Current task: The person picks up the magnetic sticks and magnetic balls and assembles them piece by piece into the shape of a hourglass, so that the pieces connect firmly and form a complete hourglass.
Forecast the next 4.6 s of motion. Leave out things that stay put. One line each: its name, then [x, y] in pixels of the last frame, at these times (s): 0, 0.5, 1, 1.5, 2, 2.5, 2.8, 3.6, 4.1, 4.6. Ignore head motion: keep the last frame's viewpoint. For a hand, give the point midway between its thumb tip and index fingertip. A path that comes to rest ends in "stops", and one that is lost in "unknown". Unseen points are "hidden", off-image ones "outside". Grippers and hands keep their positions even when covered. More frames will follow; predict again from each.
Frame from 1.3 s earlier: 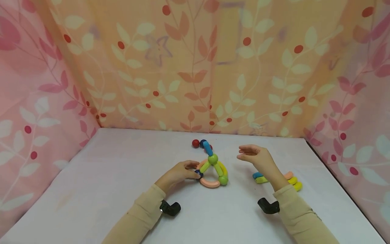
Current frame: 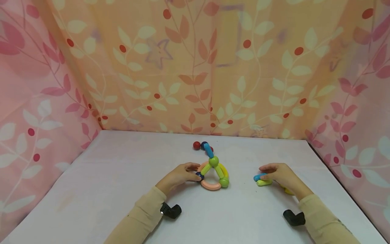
blue magnetic stick: [260, 177] [257, 177] [247, 168] [227, 151] [220, 152] stops
red magnetic ball: [197, 146] [197, 146] [197, 146] [197, 146] [197, 146] [197, 146] [197, 146] [194, 145] [197, 136] [203, 141]
left hand: [200, 174] [200, 173] [200, 174] [200, 174] [200, 174] [192, 156] [192, 145] [193, 144] [196, 135] [202, 139]
right hand: [259, 174] [258, 175] [246, 171] [227, 151] [220, 152] [216, 156] stops

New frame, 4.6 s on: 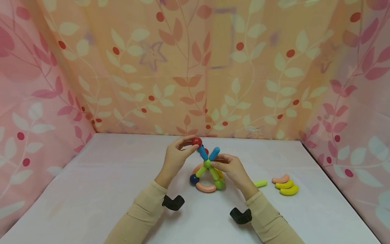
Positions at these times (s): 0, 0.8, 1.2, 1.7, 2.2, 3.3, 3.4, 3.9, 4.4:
red magnetic ball: [206, 151] [206, 151] [206, 151] [207, 151] [210, 147] [222, 145] stops
left hand: [196, 141] [198, 145] [198, 145] [198, 145] [198, 145] [198, 146] [198, 145] [199, 149] [202, 153]
right hand: [211, 160] [213, 151] [208, 149] [204, 151] [208, 148] [221, 146] [221, 145] [222, 144] [224, 143]

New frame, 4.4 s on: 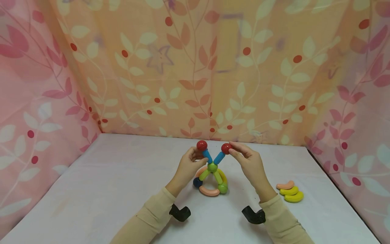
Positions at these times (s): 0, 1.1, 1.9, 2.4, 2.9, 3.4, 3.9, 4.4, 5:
yellow curved magnetic stick: [295, 198] [295, 198] [295, 198] [295, 198] [295, 198] [290, 196] [287, 192] [290, 188] [258, 157]
left hand: [206, 155] [212, 159] stops
right hand: [228, 147] [229, 149] [270, 155] [310, 185] [305, 203] [296, 196] [292, 189] [293, 184] [257, 155]

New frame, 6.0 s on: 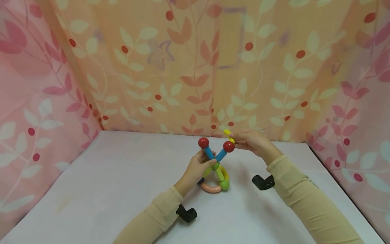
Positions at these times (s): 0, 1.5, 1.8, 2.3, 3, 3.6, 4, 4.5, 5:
yellow curved magnetic stick: [230, 136] [217, 138] [217, 138] [217, 138] [217, 138] [212, 138] stops
left hand: [215, 156] [204, 140] [204, 141] stops
right hand: [229, 136] [218, 136] [217, 135] [233, 159] [224, 181] [224, 177] [227, 173] [257, 170] [263, 184]

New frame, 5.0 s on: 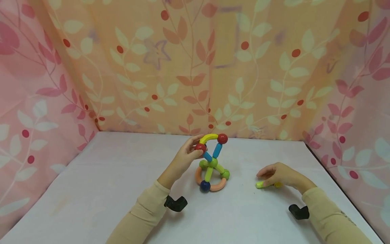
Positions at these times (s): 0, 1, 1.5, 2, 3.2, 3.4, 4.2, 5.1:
light green magnetic stick: [261, 184] [254, 176] [252, 174] [252, 174] [231, 161] [224, 158] [217, 158] [217, 158]
right hand: [260, 183] [249, 176] [239, 168] [232, 154] [231, 159] [224, 157] [218, 158] [290, 173]

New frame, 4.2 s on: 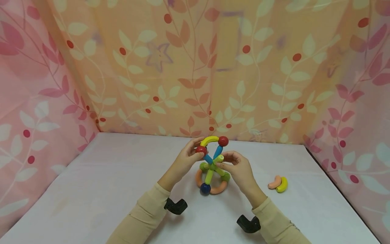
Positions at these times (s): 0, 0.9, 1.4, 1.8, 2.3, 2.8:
yellow curved magnetic stick: [283, 185] [283, 185] [283, 185] [283, 183] [279, 182] [273, 179]
pink curved magnetic stick: [275, 183] [275, 183] [275, 183] [275, 181] [273, 180] [267, 178]
right hand: [219, 160] [290, 176] [290, 187] [284, 183] [282, 181] [276, 178]

